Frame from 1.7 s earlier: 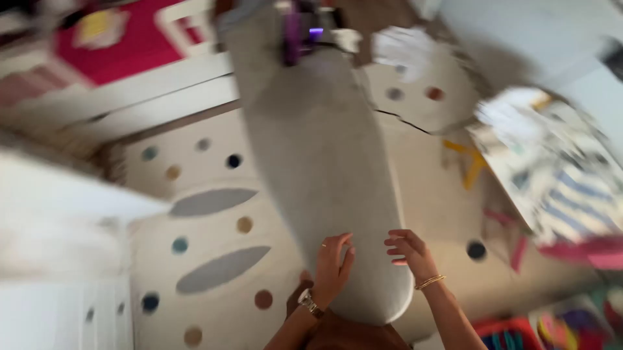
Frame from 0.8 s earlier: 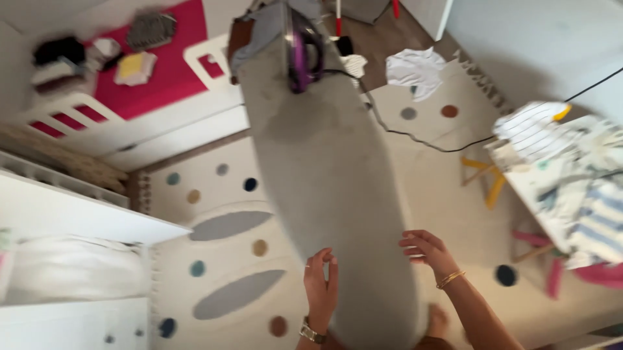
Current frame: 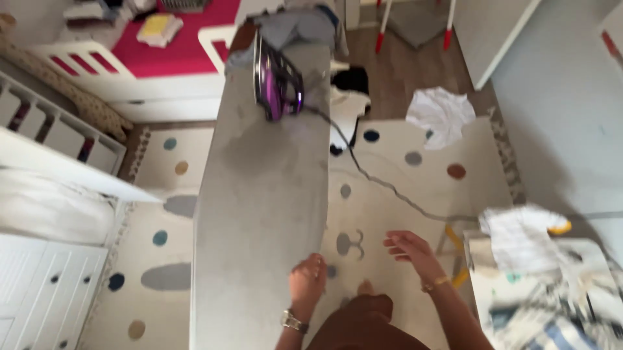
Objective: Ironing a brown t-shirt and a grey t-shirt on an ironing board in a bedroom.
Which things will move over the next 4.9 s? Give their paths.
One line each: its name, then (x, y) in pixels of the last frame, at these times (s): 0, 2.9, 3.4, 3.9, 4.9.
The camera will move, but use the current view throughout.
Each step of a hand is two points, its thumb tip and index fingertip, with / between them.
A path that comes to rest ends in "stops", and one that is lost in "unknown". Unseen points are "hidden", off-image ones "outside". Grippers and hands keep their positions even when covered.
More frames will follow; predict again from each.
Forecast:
brown t-shirt with white lettering: (242, 38) (136, 7) (181, 202) (260, 204) (269, 227)
left hand: (323, 258)/(318, 256) outside (136, 335)/outside outside (293, 330)/(301, 330)

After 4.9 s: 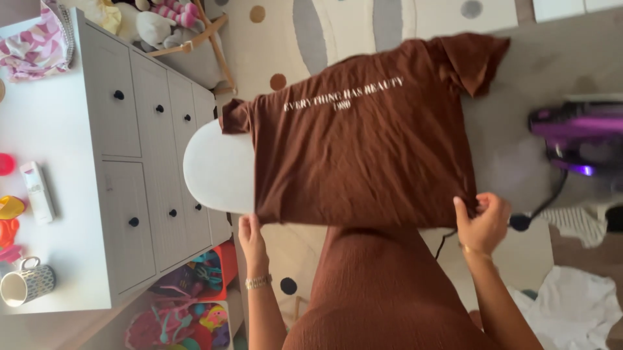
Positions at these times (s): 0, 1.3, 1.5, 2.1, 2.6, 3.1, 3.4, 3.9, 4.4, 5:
brown t-shirt with white lettering: (362, 146) (351, 192) (351, 194) (351, 116) outside outside (382, 180) (375, 148) (372, 161) (375, 155)
left hand: (258, 215)/(261, 220) (257, 273)/(252, 267) (263, 274)/(252, 267) (113, 192)/(119, 168) outside (94, 64)/(114, 46) (240, 275)/(251, 259) (272, 259)/(266, 246) (259, 206)/(261, 210) (241, 143)/(233, 140)
right hand: (459, 199)/(474, 201) (481, 254)/(481, 249) (498, 246)/(496, 243) unknown

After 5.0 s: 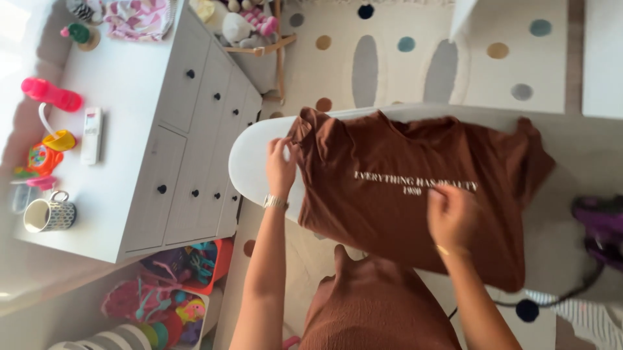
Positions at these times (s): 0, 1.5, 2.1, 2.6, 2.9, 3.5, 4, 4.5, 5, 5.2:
brown t-shirt with white lettering: (414, 194) (425, 184) (455, 192) (502, 190) (491, 193) (509, 200) (484, 193) (485, 192) (467, 190) (465, 189)
purple and black steam iron: (602, 228) (602, 228) outside outside outside stops
left hand: (296, 148)/(289, 143) (404, 135)/(407, 131) (555, 182)/(535, 170) (584, 168)/(584, 156) (605, 176)/(579, 154) (574, 156)/(592, 145) (581, 142)/(576, 139) (511, 144)/(509, 138) (473, 137)/(477, 133) (467, 126)/(470, 126)
right hand: (436, 192)/(440, 187) (524, 232)/(544, 237) outside outside (597, 211)/(608, 214) (584, 216)/(590, 219) (587, 206)/(597, 206) (598, 148)/(610, 147) (604, 141)/(608, 145) (605, 142)/(610, 145)

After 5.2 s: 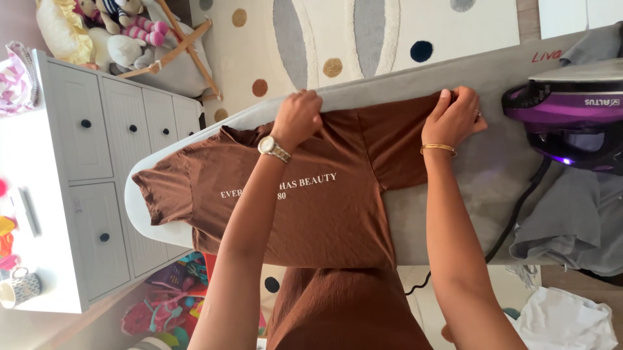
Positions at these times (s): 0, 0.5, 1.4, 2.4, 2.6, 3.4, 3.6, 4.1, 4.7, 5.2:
brown t-shirt with white lettering: (290, 194) (291, 193) (299, 194) (280, 200) (280, 200) (280, 200) (280, 200) (262, 200) (262, 191) (259, 195)
purple and black steam iron: (569, 115) (569, 115) (516, 138) (472, 208) (446, 190) (468, 142) (492, 160) (359, 251) (333, 197) (342, 186)
left hand: (312, 110)/(314, 109) (376, 144)/(375, 120) (360, 110)/(346, 102) (361, 107)/(348, 109) (352, 104)/(343, 109) (353, 110)/(338, 108) (355, 110)/(337, 108) (353, 104)/(348, 101) (352, 97)/(358, 95) (293, 110)/(279, 107)
right hand: (447, 90)/(454, 92) (453, 93)/(464, 94) (563, 135)/(550, 136) (480, 174)/(471, 192) (444, 162)/(442, 182) (472, 95)/(469, 116) (503, 119)/(493, 141) (346, 258)/(376, 232) (322, 186)/(351, 174) (340, 159)/(345, 147)

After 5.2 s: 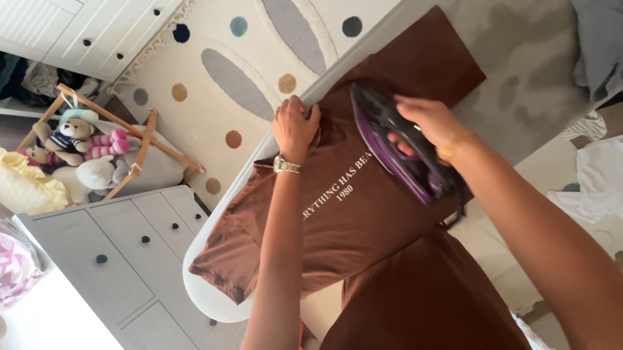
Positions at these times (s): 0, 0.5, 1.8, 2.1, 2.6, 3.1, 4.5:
purple and black steam iron: (401, 144) (430, 186) (395, 187) (370, 192) (309, 206) (409, 209) (354, 263)
left hand: (317, 104)/(302, 110) (321, 106)/(312, 111) (247, 170)/(242, 176) (241, 171)/(237, 176) (239, 170)/(235, 178) (262, 266)/(258, 274) (282, 295)/(292, 295)
right hand: (404, 106)/(393, 99) (438, 156)/(427, 143) (387, 162)/(377, 151) (356, 174)/(347, 166) (283, 194)/(278, 187) (395, 187)/(383, 175) (336, 271)/(325, 264)

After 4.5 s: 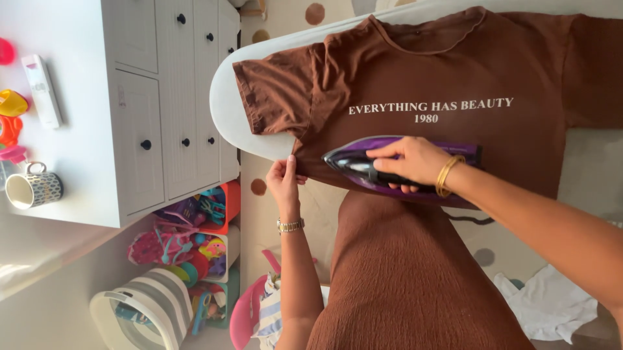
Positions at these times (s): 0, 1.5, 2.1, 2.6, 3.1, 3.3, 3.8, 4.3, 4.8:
brown t-shirt with white lettering: (428, 119) (432, 112) (412, 106) (411, 98) (415, 106) (409, 109) (371, 105) (382, 111) (354, 113)
purple and black steam iron: (399, 170) (398, 131) (370, 107) (336, 92) (354, 120) (317, 81) (305, 61) (288, 62) (318, 66)
left hand: (290, 156)/(296, 163) (355, 17)/(344, 17) (303, 31)/(290, 43) (269, 35)/(252, 40) (215, 78)/(219, 87) (215, 75)/(214, 82) (246, 116)/(239, 128) (253, 136)/(252, 134) (216, 84)/(209, 91)
right hand: (380, 164)/(368, 154) (409, 100)/(407, 91) (374, 78)/(374, 72) (337, 66)/(337, 61) (356, 99)/(351, 92) (310, 62)/(305, 58) (298, 42)/(293, 41) (275, 41)/(273, 43) (312, 41)/(310, 38)

